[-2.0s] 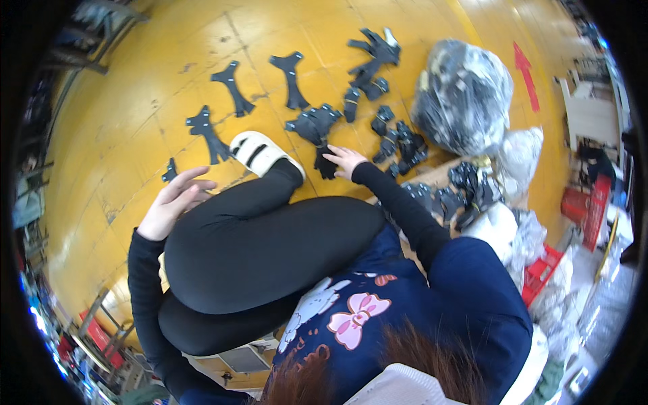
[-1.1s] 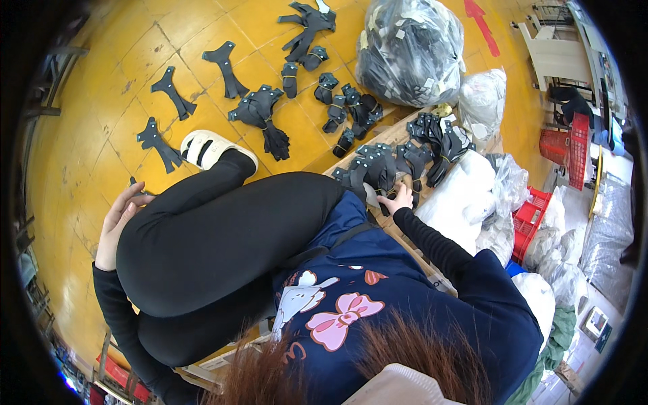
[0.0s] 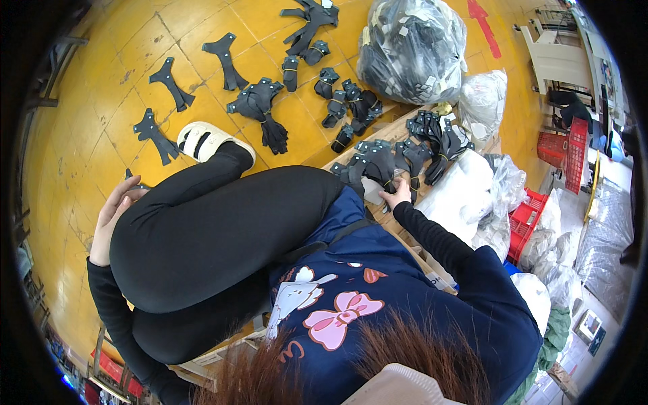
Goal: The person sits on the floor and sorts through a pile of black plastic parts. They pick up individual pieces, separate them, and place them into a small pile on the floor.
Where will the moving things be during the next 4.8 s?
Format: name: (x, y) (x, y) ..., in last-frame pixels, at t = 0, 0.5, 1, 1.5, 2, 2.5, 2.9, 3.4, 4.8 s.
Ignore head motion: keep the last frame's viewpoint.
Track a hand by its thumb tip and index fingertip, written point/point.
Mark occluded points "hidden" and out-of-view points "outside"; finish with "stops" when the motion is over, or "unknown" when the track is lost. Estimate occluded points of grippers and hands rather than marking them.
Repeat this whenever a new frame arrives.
banded bundle of black Y-shaped pieces: (380, 167) (396, 159) (291, 83) (260, 111) stops
banded bundle of black Y-shaped pieces: (349, 173) (349, 173) (349, 173) (349, 173) (349, 173) (349, 173) (349, 173) (349, 173) (328, 99)
right hand: (380, 192)/(395, 183) (406, 169)/(403, 170) (295, 91)/(298, 94) (273, 133)/(278, 127) (277, 138)/(279, 135) (277, 139)/(278, 138) (320, 171)/(323, 167) (379, 207)/(386, 202) (324, 113)/(324, 110)

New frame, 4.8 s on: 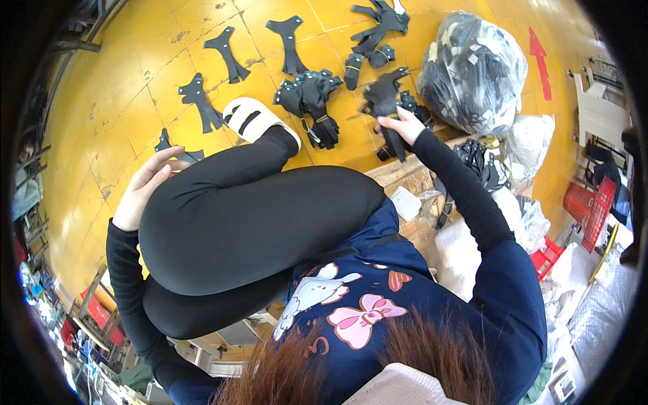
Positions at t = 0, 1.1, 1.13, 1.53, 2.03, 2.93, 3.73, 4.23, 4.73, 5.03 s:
banded bundle of black Y-shaped pieces: (386, 107) (317, 101) (317, 101) (317, 101) (317, 101) (317, 101) hidden hidden hidden hidden
thin bundle of black Y-shaped pieces: (444, 193) (444, 193) (444, 193) (452, 184) (450, 184) (458, 160) (309, 104) stops
large bundle of black and white pieces: (484, 167) (484, 167) (484, 167) (484, 167) (484, 167) (484, 167) (484, 167) (494, 179) (482, 150) (470, 143)
green-banded bundle of black pieces: (467, 153) (467, 153) (467, 153) (467, 153) (467, 153) (467, 153) (467, 153) (467, 153) (454, 154) (439, 142)
left hand: (169, 167)/(182, 150) (170, 164)/(185, 151) (167, 166)/(183, 152) (168, 176)/(177, 151) (165, 185)/(173, 156) (164, 181)/(174, 155) (161, 175)/(173, 159) (169, 184)/(179, 153) (164, 188)/(173, 158) (166, 189)/(174, 160)
right hand: (378, 120)/(378, 117) (408, 218)/(405, 206) (410, 221)/(408, 207) (438, 206)/(453, 201) (436, 200)/(445, 200) (444, 173)/(440, 174) (326, 126)/(332, 122) (473, 181)/(478, 190) (487, 154)/(479, 151) (478, 154)/(470, 154)

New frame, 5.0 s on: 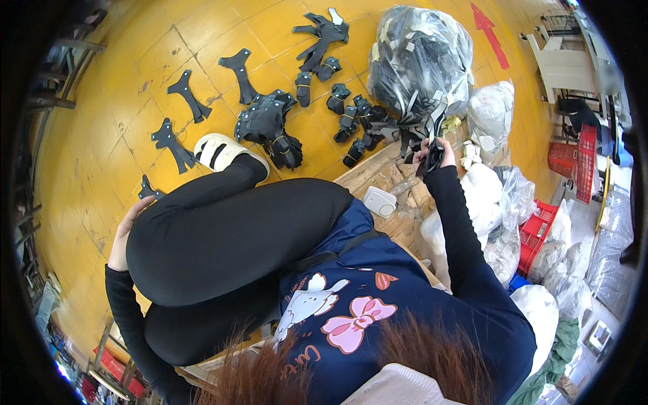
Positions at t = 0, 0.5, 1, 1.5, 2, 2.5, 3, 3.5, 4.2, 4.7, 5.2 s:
large bundle of black and white pieces: (425, 127) (340, 77) (267, 141) (262, 135) stops
green-banded bundle of black pieces: (397, 135) (323, 115) (323, 115) (349, 123) (202, 89) (68, 309) (46, 265) (66, 227) (83, 219) (85, 222) (91, 188)
left hand: (150, 222)/(154, 196) (145, 215)/(153, 199) (149, 212)/(159, 199) (149, 208)/(160, 195) (146, 199)/(156, 185) (79, 220)/(88, 180) (113, 213)/(122, 185) (144, 192)/(142, 184) (159, 192)/(152, 181) (168, 194)/(151, 178) (158, 208)/(161, 199)
right hand: (439, 136)/(431, 139) (352, 95)/(337, 99) (270, 164)/(284, 158) (370, 136)/(373, 127) (302, 80)/(286, 63) (102, 190)/(90, 218) (121, 122)/(110, 122) (150, 180)/(136, 179) (153, 183)/(143, 184) (156, 190)/(135, 182) (204, 82)/(200, 76)

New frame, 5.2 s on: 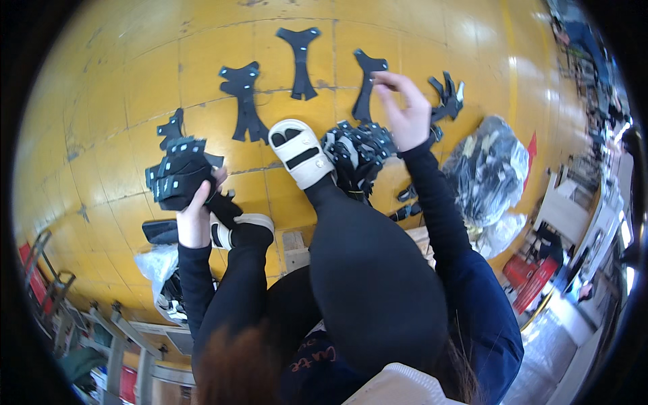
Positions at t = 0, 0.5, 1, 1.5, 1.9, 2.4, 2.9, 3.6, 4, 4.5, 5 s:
large bundle of black and white pieces: (350, 158) (350, 158) (350, 158) (350, 158) (350, 158) (350, 158) (350, 158) (350, 158) (355, 167) stops
green-banded bundle of black pieces: (185, 179) (193, 184) (341, 168) (349, 179) (344, 179) (348, 185) (359, 174) (387, 181) (394, 179) stops
left hand: (207, 184)/(211, 169) (202, 188)/(202, 178) (287, 220)/(284, 171) (320, 209)/(320, 176) (333, 201)/(321, 174) (310, 200)/(320, 172) (333, 202)/(334, 169) (247, 235)/(244, 231) (247, 231)/(244, 227) (257, 229)/(249, 226) (248, 221)/(239, 218)
right hand: (380, 95)/(379, 83) (363, 202)/(362, 197) (306, 245)/(292, 184) (337, 215)/(333, 172) (344, 203)/(345, 173) (360, 198)/(386, 163) (347, 211)/(348, 145) (378, 187)/(392, 184) (348, 198)/(359, 200) (362, 201)/(366, 199) (346, 199)/(365, 196)

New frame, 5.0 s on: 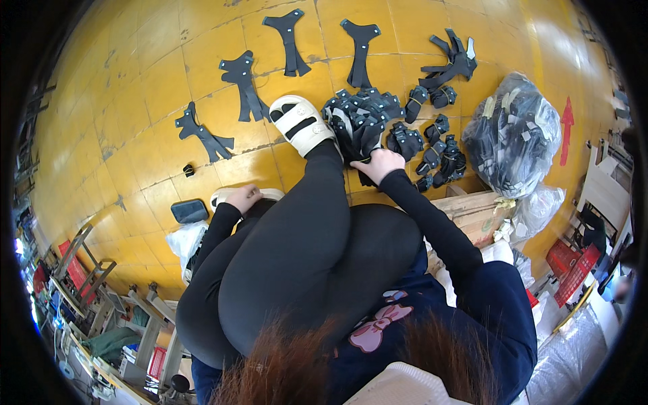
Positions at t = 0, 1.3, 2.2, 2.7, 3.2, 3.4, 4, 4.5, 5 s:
large bundle of black and white pieces: (357, 134) (165, 89) (160, 139) (194, 152) (200, 164) (198, 160) (206, 164) (228, 169) (221, 169)
single black Y-shaped piece: hidden hidden hidden hidden hidden hidden (245, 142) (266, 153) (250, 145)
left hand: (263, 197)/(257, 196) (238, 116)/(255, 115) (243, 151)/(240, 126) (267, 163)/(265, 150) (285, 187)/(278, 174) (284, 180)/(278, 161) (280, 192)/(269, 181) (275, 201)/(271, 190) (285, 202)/(274, 192)
right hand: (355, 167)/(377, 164) (273, 146)/(264, 118) (258, 152)/(247, 130) (295, 146)/(294, 143) (257, 143)/(255, 137) (258, 122)/(257, 117) (256, 130)/(250, 126) (276, 160)/(252, 132) (257, 162)/(234, 140)

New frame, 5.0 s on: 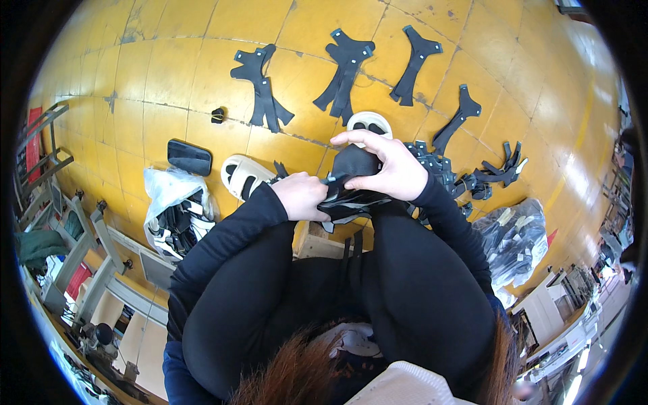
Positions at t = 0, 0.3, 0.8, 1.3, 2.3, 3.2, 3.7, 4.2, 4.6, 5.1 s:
large bundle of black and white pieces: (342, 194) (350, 176) (326, 182) (330, 164) (310, 163) (310, 163) (310, 163) (317, 159) (306, 144) (321, 130)
single black Y-shaped piece: (354, 164) (404, 140) (486, 100) (408, 113) (325, 151) (302, 99) (248, 86) stops
left hand: (326, 220)/(315, 201) (322, 197)/(326, 175) (313, 204)/(310, 181) (321, 182)/(313, 149) (309, 137)/(317, 126) (298, 125)/(307, 120) (254, 98)/(248, 90) (317, 172)/(297, 158) (318, 183)/(320, 160) (339, 184)/(342, 143)
right hand: (351, 186)/(336, 144) (393, 153)/(396, 113) (481, 108)/(514, 75) (419, 127)/(419, 116) (357, 177)/(342, 147) (357, 125)/(356, 102) (361, 132)/(356, 117) (362, 134)/(359, 120) (362, 141)/(357, 130) (368, 131)/(366, 115)

